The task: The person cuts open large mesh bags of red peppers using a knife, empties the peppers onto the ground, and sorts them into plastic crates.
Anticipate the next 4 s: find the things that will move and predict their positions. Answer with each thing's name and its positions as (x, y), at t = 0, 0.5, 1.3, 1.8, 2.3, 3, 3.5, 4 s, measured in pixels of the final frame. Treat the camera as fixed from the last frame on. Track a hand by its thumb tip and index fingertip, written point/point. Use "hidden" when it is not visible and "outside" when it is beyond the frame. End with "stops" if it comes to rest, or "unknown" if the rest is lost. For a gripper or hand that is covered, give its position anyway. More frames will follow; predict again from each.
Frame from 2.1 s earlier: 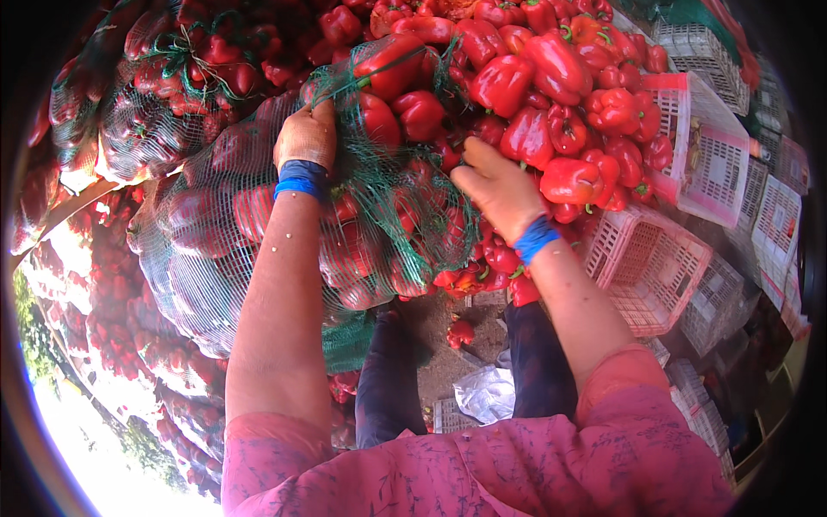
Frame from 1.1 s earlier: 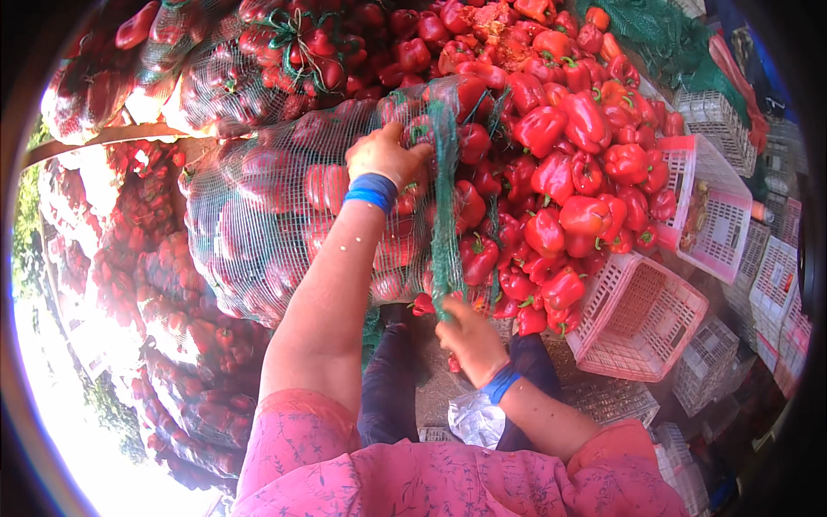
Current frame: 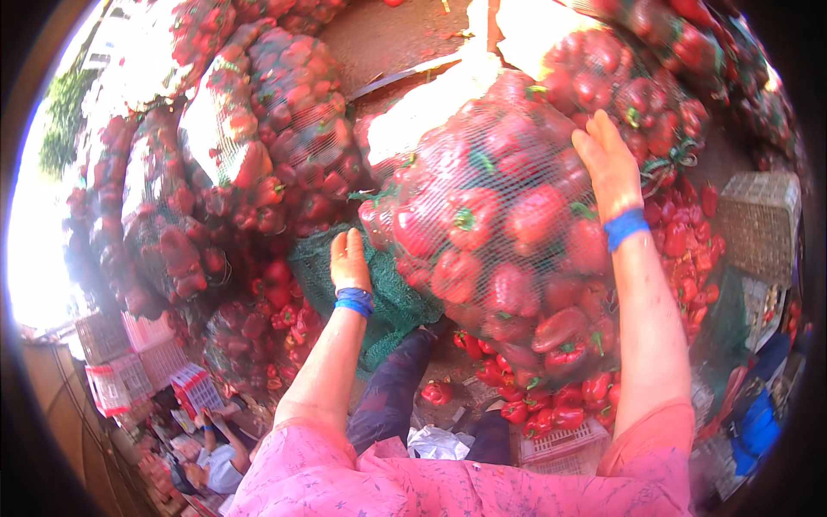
green mesh pepper bag: (504, 233) (494, 225) (489, 240) (494, 273) (521, 318) (546, 348) (540, 340) (512, 333)
left hand: (353, 230)/(349, 230) (381, 186)/(395, 192) (361, 199)/(370, 208) (342, 228)/(355, 236) (334, 267)/(345, 282) (350, 320)/(346, 325) (356, 328)/(339, 322) (368, 323)/(361, 316)
right hand: (584, 136)/(600, 120) (541, 89)/(534, 76) (546, 210)/(545, 193) (477, 321)/(498, 302) (569, 416)/(582, 412) (568, 456)/(572, 449) (549, 450)/(552, 446) (544, 431)/(553, 422)

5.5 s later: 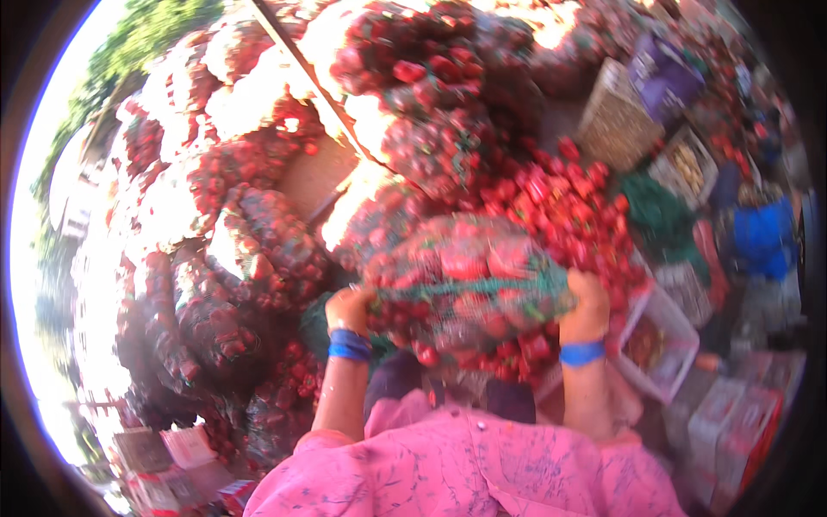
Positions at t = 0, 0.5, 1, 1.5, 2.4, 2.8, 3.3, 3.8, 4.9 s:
green mesh pepper bag: (465, 284) (559, 291) (535, 279) (514, 284) (502, 274) (502, 278) (492, 284) (474, 285) (521, 301)
left hand: (368, 302)/(367, 304) (510, 233)/(497, 247) (490, 259)/(499, 250) (483, 271)/(472, 234) (510, 300)/(520, 285) (527, 304)/(529, 288) (515, 249)/(517, 246) (495, 284)/(496, 280) (478, 289)/(480, 302)
right hand: (561, 293)/(563, 277) (629, 323)/(622, 330) (582, 315)/(605, 291) (562, 307)/(568, 311) (566, 309)/(580, 308) (559, 323)/(569, 322) (563, 323)/(565, 323) (532, 320)/(533, 319) (504, 356)/(509, 370)

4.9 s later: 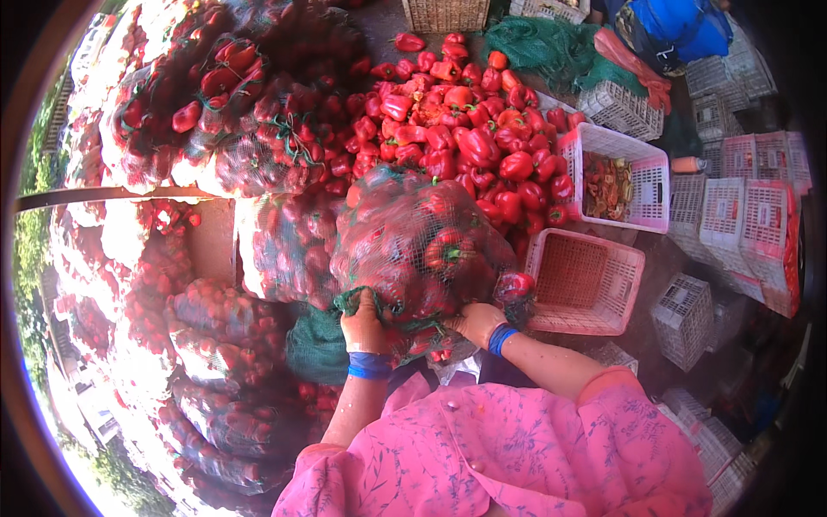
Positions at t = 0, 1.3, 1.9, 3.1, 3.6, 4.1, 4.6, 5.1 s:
green mesh pepper bag: (420, 256) (454, 200) (525, 38) (385, 66) (440, 27) (241, 248) (272, 384) (284, 370)
left hand: (359, 284)/(371, 295) (294, 143)/(313, 173) (605, 267)/(515, 55) (61, 135)/(77, 100) (274, 325)/(270, 159) (174, 345)/(169, 330) (226, 426)/(224, 415) (262, 421)/(268, 416)
right hand: (441, 320)/(462, 321) (539, 7)/(559, 51) unknown

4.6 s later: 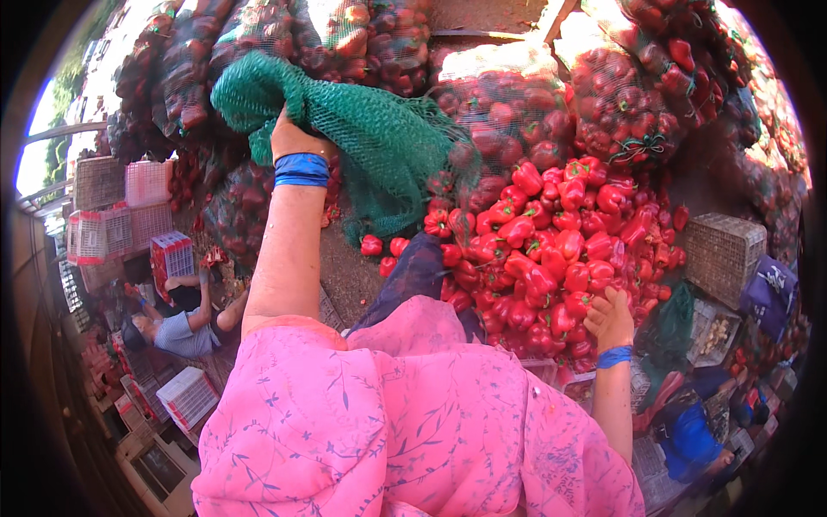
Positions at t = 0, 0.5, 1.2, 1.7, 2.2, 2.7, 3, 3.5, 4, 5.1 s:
green mesh pepper bag: (355, 129) (355, 124) (238, 130) (299, 168) (398, 178) stops
white plastic sack seat cover: hidden hidden hidden (405, 330) (405, 330) (405, 330) (405, 330) (405, 330) (405, 330) (407, 351)
left hand: (304, 99)/(318, 89) (297, 129)/(303, 132) (181, 111)/(155, 125) (243, 171)/(266, 187) (393, 203)/(372, 204) (368, 291)/(365, 272) (360, 321)/(355, 311) (333, 367)/(327, 359) (349, 356)/(342, 346) (401, 347)/(398, 345)
right hand: (623, 287)/(602, 287) (568, 345)/(556, 347) (539, 359)/(530, 363) (526, 383)/(516, 384) (428, 418)/(433, 416) (435, 423)/(428, 422) (422, 421)/(426, 420) (390, 453)/(385, 449) (403, 434)/(402, 434) (501, 373)/(507, 372)

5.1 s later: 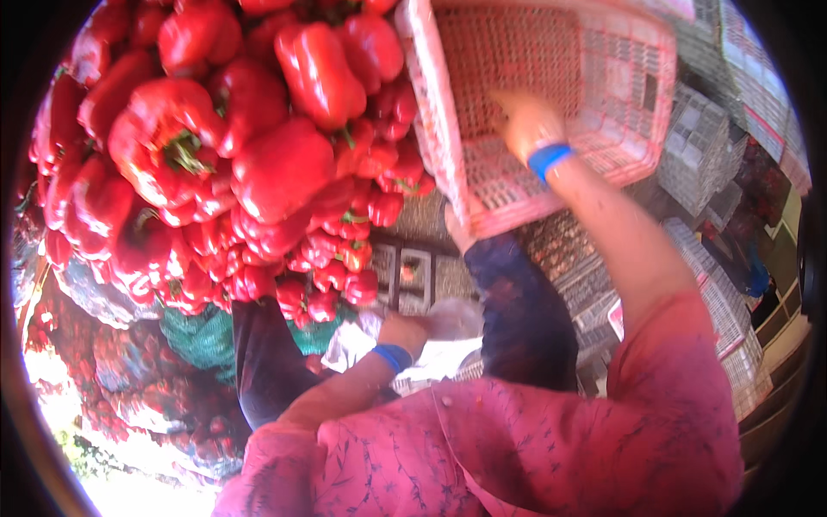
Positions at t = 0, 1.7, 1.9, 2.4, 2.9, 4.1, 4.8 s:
curved knife with yellow handle: hidden (620, 232) (552, 223) (572, 197) (629, 244) (471, 136) (663, 410)
red bell pepper: hidden (386, 299) (386, 299) (385, 283) (370, 288) outside (639, 494)
white plastic sack seat cover: (413, 339) (389, 352) (389, 352) hidden hidden hidden hidden
left hand: (415, 332)/(415, 328) (372, 284)/(374, 289) (365, 266)/(353, 268) (392, 272)/(372, 276) (358, 259)/(358, 256) outside (639, 446)/(654, 489)
right hand: (495, 117)/(497, 94) (631, 242)/(604, 204) (559, 235)/(540, 199) (573, 205)/(542, 153) (614, 258)/(585, 219) (472, 179)/(447, 145) (649, 419)/(657, 406)

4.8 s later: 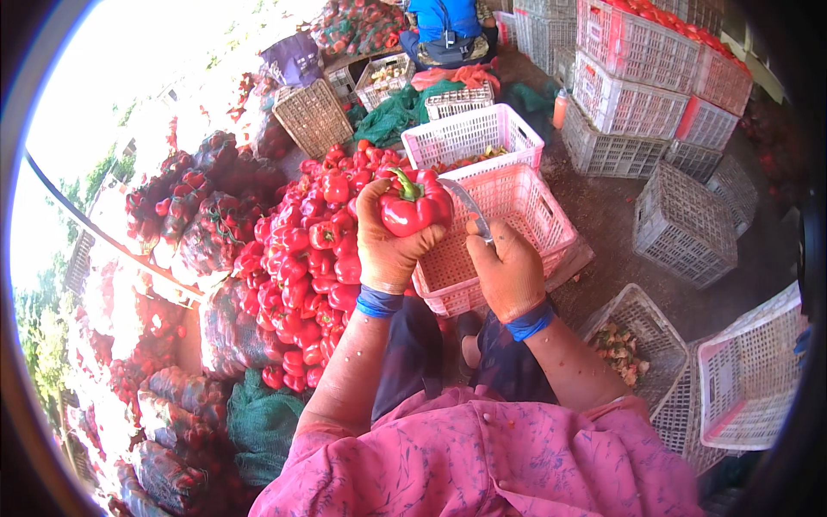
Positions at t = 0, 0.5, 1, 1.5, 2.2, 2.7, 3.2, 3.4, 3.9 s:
curved knife with yellow handle: (481, 222) (454, 231) (486, 185) (491, 192) (488, 200) (496, 193) (477, 202) (484, 194) hidden
red bell pepper: (415, 204) (401, 182) (457, 189) (466, 199) (461, 212) (463, 210) (453, 211) (464, 217) (458, 238)
pepper stem and core: (406, 186) (389, 165) (455, 186) (463, 203) (461, 211) (463, 211) (465, 207) (479, 201) (541, 210)
left hand: (447, 231)/(389, 182) (411, 185)/(373, 171) (449, 191)/(443, 182) (469, 211)/(466, 197) (465, 220)/(462, 207) (462, 214)/(465, 197) (465, 215)/(462, 200) (474, 221)/(471, 203) (457, 232)/(442, 215)
right hand: (472, 235)/(476, 228) (449, 237)/(456, 240) (465, 193)/(469, 192) (473, 209)/(473, 205) (470, 208)/(473, 210) (491, 197)/(482, 220) (466, 205)/(474, 207) (472, 204)/(474, 215) (547, 195)/(543, 216)

